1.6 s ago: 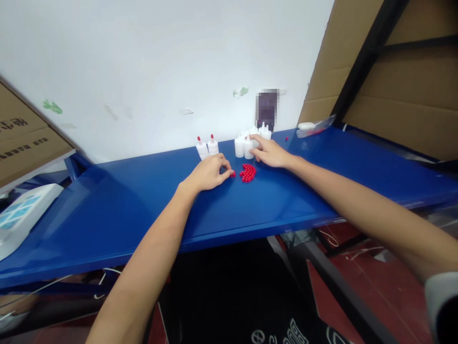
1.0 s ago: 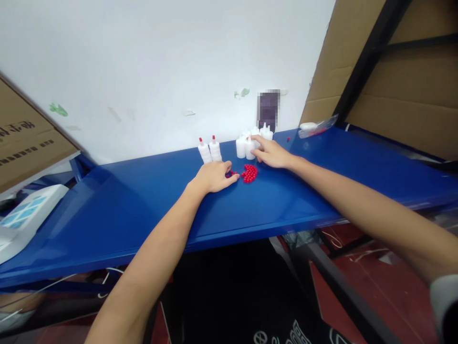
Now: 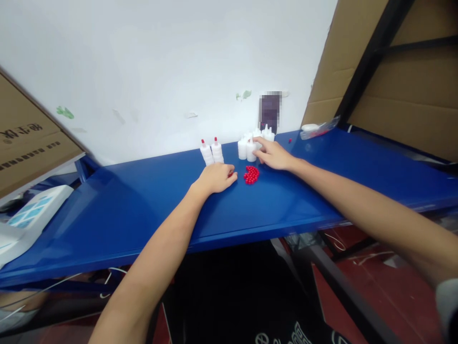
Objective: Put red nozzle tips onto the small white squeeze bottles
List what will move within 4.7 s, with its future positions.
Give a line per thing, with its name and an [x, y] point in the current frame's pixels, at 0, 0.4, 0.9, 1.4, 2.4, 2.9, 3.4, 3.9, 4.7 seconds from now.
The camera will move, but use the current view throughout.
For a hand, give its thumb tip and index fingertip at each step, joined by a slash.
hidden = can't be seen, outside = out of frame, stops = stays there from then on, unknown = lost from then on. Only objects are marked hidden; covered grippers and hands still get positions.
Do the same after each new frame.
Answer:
left hand: [236, 174]/[229, 180] [237, 174]/[228, 181] [236, 173]/[228, 181] [236, 172]/[227, 178] [238, 175]/[227, 178] [237, 174]/[228, 177] [236, 173]/[227, 182] [238, 169]/[229, 180] [238, 163]/[229, 176]

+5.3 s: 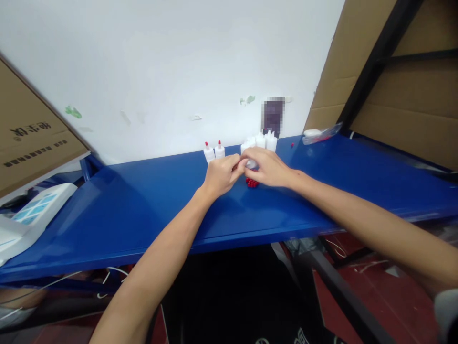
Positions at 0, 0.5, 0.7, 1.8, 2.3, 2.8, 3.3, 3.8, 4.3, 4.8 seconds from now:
left hand: [244, 160]/[236, 173] [250, 171]/[241, 176] [252, 173]/[243, 178] [219, 169]/[208, 174] [239, 164]/[227, 174] [257, 174]/[244, 178] [255, 174]/[245, 178] [256, 174]/[248, 177] [256, 174]/[246, 177] [223, 151]/[212, 167]
right hand: [244, 169]/[243, 166] [243, 172]/[253, 174] [244, 174]/[256, 176] [244, 157]/[257, 163] [246, 160]/[258, 169] [241, 179]/[253, 179] [248, 177]/[258, 178] [249, 176]/[261, 177] [245, 173]/[256, 179] [245, 162]/[242, 162]

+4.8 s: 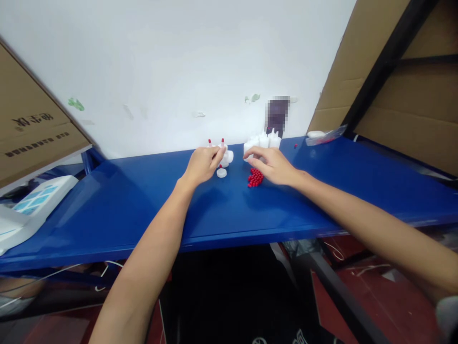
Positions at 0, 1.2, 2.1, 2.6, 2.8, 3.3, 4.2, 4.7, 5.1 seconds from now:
red nozzle tip: hidden hidden [239, 160] [242, 161] hidden hidden hidden [225, 162] [225, 162]
left hand: [226, 149]/[215, 165] [228, 153]/[213, 164] [243, 160]/[244, 160] [245, 162]/[250, 161] [245, 164]/[251, 164] [247, 165]/[253, 160] [216, 156]/[221, 158] [221, 153]/[226, 150] [245, 161]/[250, 158]
right hand: [248, 161]/[245, 161] [254, 151]/[254, 153] [246, 160]/[246, 166] [244, 163]/[245, 167] [243, 164]/[247, 167] [248, 161]/[251, 171] [251, 156]/[267, 165] [249, 158]/[267, 165] [246, 162]/[253, 171]

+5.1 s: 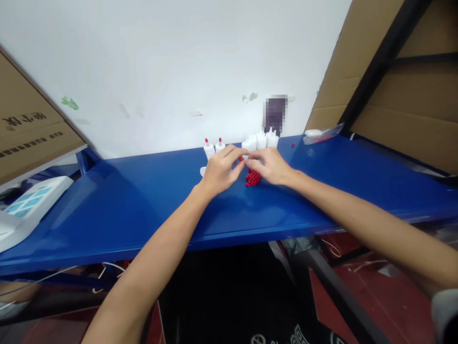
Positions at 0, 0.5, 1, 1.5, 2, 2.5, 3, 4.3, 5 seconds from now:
left hand: [243, 160]/[249, 157] [249, 168]/[257, 168] [247, 166]/[251, 166] [249, 168]/[256, 166] [248, 164]/[250, 164] [219, 150]/[214, 159] [220, 152]/[220, 152] [218, 162]/[216, 172] [218, 154]/[223, 149]
right hand: [244, 161]/[252, 169] [249, 170]/[252, 173] [247, 167]/[255, 172] [250, 166]/[256, 171] [247, 158]/[245, 161] [251, 179]/[251, 180] [253, 187]/[248, 186] [244, 181]/[240, 179] [244, 181]/[239, 179]

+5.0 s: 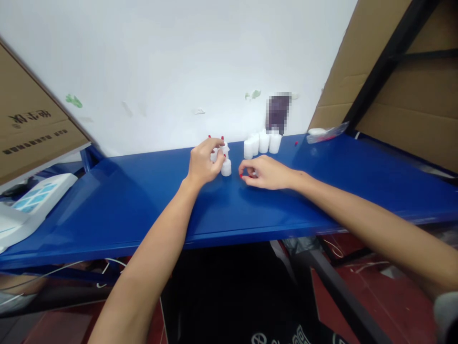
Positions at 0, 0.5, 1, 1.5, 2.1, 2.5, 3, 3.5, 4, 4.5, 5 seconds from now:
left hand: [219, 153]/[225, 148] [222, 161]/[230, 154] [222, 161]/[230, 146] [228, 169]/[228, 166] [245, 159]/[248, 153] [255, 165]/[252, 167] [254, 167]/[247, 172] [256, 163]/[247, 178] [244, 157]/[235, 175] [246, 159]/[237, 175] [253, 166]/[256, 162]
right hand: [246, 180]/[241, 178] [246, 179]/[241, 178] [246, 177]/[242, 174] [240, 162]/[241, 162] [249, 155]/[250, 156] [252, 172]/[248, 155] [250, 170]/[241, 156] [249, 167]/[242, 160] [255, 156]/[249, 160] [254, 148]/[265, 170] [247, 160]/[244, 146]

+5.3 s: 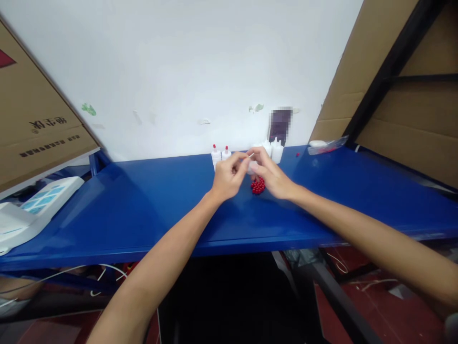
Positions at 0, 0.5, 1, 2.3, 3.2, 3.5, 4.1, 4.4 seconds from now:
small white squeeze bottle: hidden [229, 173] [233, 171] [237, 159] stops
red nozzle tip: [230, 159] [232, 156] [233, 155] [238, 145] stops
small white squeeze bottle: [252, 156] [252, 156] [252, 156] [252, 156] [255, 162] [255, 163] [262, 164] [261, 164]
left hand: [248, 159]/[248, 163] [229, 150]/[227, 155] [236, 157]/[235, 158] [237, 174]/[238, 174] [236, 176]/[238, 171] [237, 176]/[239, 171] [243, 180]/[250, 184] [248, 185]/[255, 181]
right hand: [250, 165]/[246, 158] [260, 162]/[268, 158] [264, 164]/[271, 173] [259, 164]/[255, 155] [259, 162]/[255, 154] [258, 163]/[254, 153] [265, 151]/[265, 154] [263, 154]/[262, 153]

